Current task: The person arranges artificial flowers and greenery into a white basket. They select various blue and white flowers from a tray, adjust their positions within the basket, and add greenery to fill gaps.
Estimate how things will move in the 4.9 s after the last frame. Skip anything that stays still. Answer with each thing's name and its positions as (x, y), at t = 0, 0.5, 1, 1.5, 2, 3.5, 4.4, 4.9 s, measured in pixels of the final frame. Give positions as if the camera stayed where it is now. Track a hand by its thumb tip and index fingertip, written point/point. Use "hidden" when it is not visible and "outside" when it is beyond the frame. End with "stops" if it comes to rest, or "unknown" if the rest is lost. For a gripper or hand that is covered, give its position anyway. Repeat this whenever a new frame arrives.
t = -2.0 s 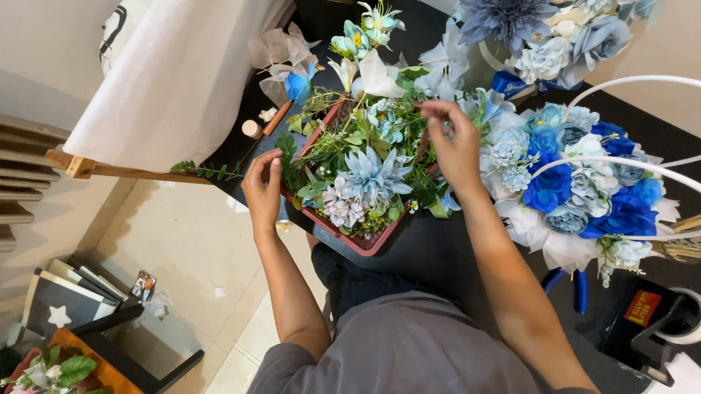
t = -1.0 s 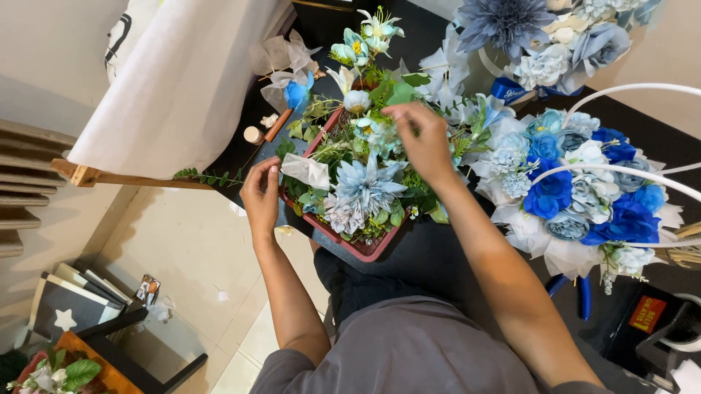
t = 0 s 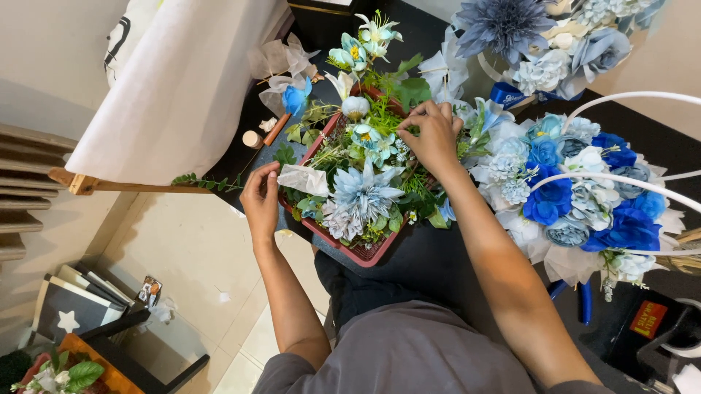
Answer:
aqua flower sprig with green fern: (375, 142) (375, 142) (375, 142) (375, 142) (375, 142) (393, 165) (428, 159) (412, 168)
pale blue peony bud: (355, 107) (355, 107) (355, 107) (349, 113) (414, 118) (351, 129) stops
broad green leaf sprig: (411, 88) (406, 72) stops
left hand: (271, 172)/(277, 165) (273, 172)/(280, 165) (265, 176)/(272, 169) (258, 176)/(264, 169) (270, 161)/(278, 153) (336, 202)/(336, 198) (394, 162)/(401, 143) (350, 151)/(352, 141)
right hand: (402, 132)/(404, 132) (401, 121)/(401, 121) (381, 106)/(379, 103) (366, 118)/(363, 117) (415, 134)/(420, 136) (404, 161)/(410, 156) (450, 137)/(443, 139) (422, 155)/(427, 133)

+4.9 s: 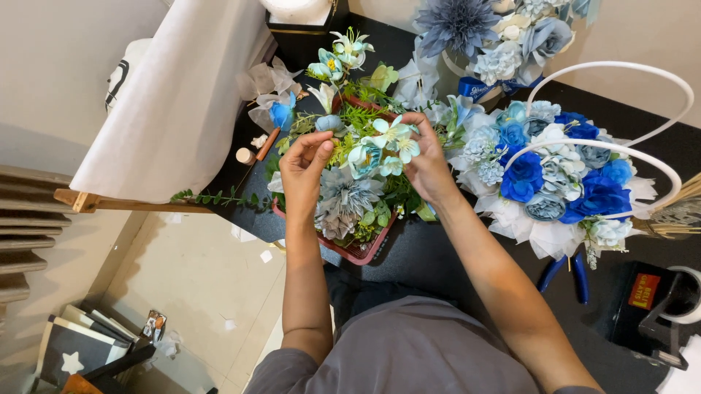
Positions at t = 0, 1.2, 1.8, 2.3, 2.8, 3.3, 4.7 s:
aqua flower sprig with green fern: (383, 148) (383, 129) (412, 147) (409, 116) (366, 125) (372, 136) (374, 147)
left hand: (330, 142)/(331, 133) (361, 151)/(360, 147) (349, 149)/(343, 133) (386, 154)/(388, 143) (385, 151)/(382, 148) (381, 154)/(362, 127) (385, 174)/(378, 179)
right hand: (398, 144)/(400, 124) (382, 147)/(406, 106) (387, 163)/(400, 140) (396, 158)/(404, 145) (386, 160)/(397, 150) (385, 168)/(393, 161) (389, 170)/(399, 162)

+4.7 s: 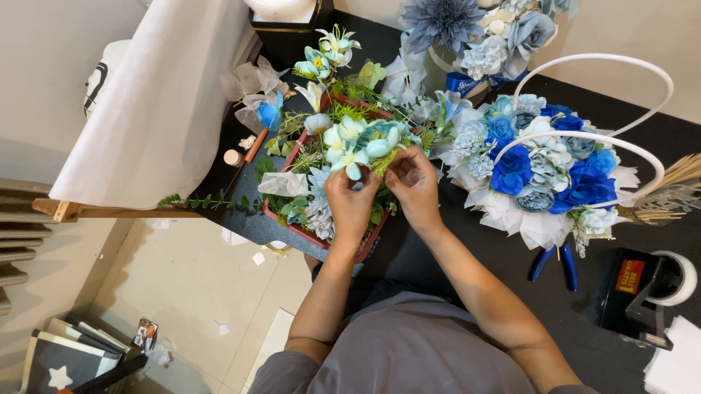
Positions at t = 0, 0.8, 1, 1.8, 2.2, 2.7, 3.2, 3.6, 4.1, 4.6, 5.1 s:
aqua flower sprig with green fern: (365, 146) (357, 149) (361, 144) (368, 153) (406, 158) (422, 165) (486, 227) (618, 301) (564, 273) (552, 245) (566, 264)
left hand: (376, 172)/(370, 177) (365, 167)/(371, 165) (375, 166)/(375, 171) (382, 159)/(378, 148) (400, 166)/(397, 155) (401, 171)/(405, 166) (423, 168)/(435, 169) (508, 228)/(523, 219) (527, 230)/(537, 210) (511, 236)/(528, 213) (508, 236)/(526, 211)
right hand: (381, 168)/(390, 160) (381, 171)/(380, 171) (384, 169)/(382, 167) (383, 173)/(397, 169) (406, 162)/(416, 152) (418, 171)/(423, 161) (485, 216)/(479, 215) (585, 257)/(591, 257) (555, 233)/(568, 229) (521, 226)/(551, 215) (549, 226)/(560, 222)

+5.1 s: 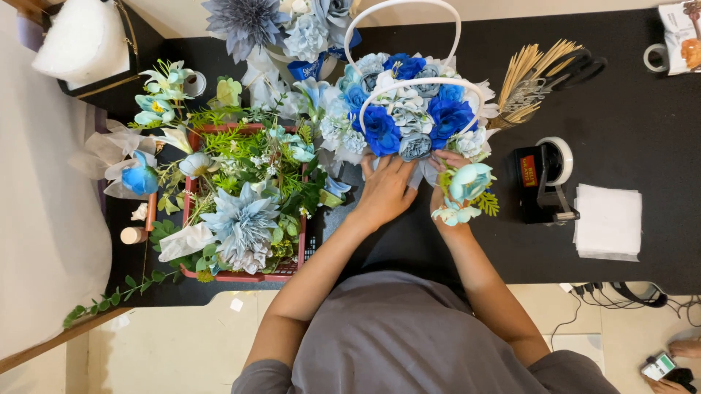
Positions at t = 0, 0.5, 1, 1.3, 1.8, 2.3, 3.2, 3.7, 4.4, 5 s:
aqua flower sprig with green fern: (464, 192) (471, 202) (506, 205) (496, 200) (494, 193) (459, 183) (432, 168) (430, 170) (429, 165) (428, 160)
left hand: (410, 189)/(414, 160) (414, 188)/(419, 149) (410, 191)/(426, 154) (414, 188)/(424, 148) (408, 186)/(437, 159) (410, 187)/(424, 151) (409, 187)/(414, 152) (401, 183)/(414, 154) (401, 179)/(408, 166) (399, 173)/(414, 154)
right hand: (437, 164)/(444, 157) (449, 169)/(454, 168) (472, 173)/(475, 170) (466, 170)/(468, 168) (463, 163)/(466, 163) (439, 163)/(447, 162) (431, 167)/(440, 165) (425, 170)/(435, 169) (425, 165)/(435, 158) (427, 158)/(436, 155)

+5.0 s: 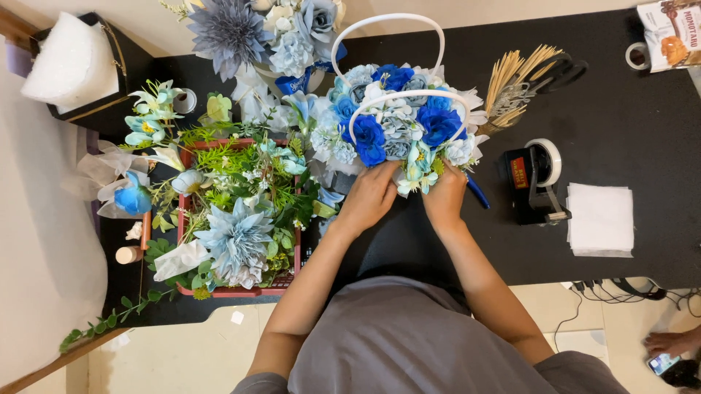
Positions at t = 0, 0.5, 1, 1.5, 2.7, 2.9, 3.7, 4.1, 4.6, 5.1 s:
left hand: (390, 183)/(404, 164) (412, 190)/(406, 177) (413, 185)/(414, 181) (407, 189)/(414, 174) (400, 184)/(405, 180) (394, 183)/(403, 176) (391, 171)/(384, 173) (396, 182)/(402, 172) (394, 185)/(401, 165) (392, 186)/(393, 161)
right hand: (417, 166)/(425, 163) (442, 172)/(441, 161) (452, 167)/(459, 168) (440, 164)/(441, 158) (439, 174)/(420, 152) (435, 175)/(420, 148) (465, 162)/(473, 164) (421, 171)/(430, 165) (437, 168)/(432, 162) (448, 173)/(432, 158)

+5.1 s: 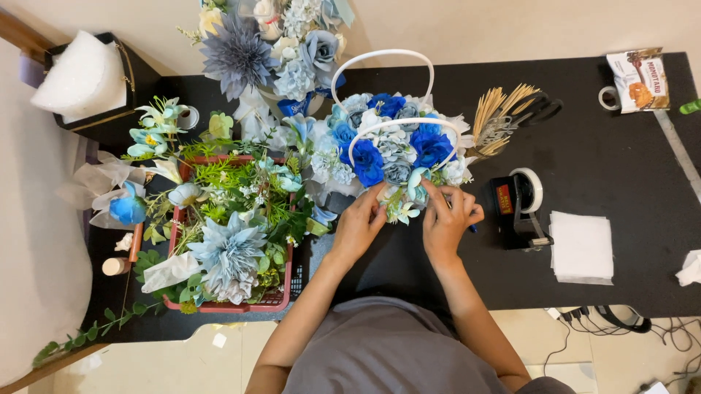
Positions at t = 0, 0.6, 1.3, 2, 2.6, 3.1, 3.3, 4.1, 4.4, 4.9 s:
left hand: (383, 207)/(385, 184) (389, 190)/(397, 182) (399, 192)/(405, 185) (403, 180)/(398, 182) (356, 200)/(361, 196) (392, 174)/(401, 173) (393, 170)/(391, 174) (392, 176)/(393, 173) (368, 174)/(373, 167) (356, 151)/(359, 131)
right hand: (436, 197)/(421, 183) (417, 194)/(416, 189) (435, 197)/(416, 187) (439, 199)/(425, 184) (420, 196)/(415, 184) (420, 196)/(410, 184) (418, 196)/(404, 183) (437, 193)/(433, 182) (424, 184)/(431, 174) (417, 177)/(423, 179)

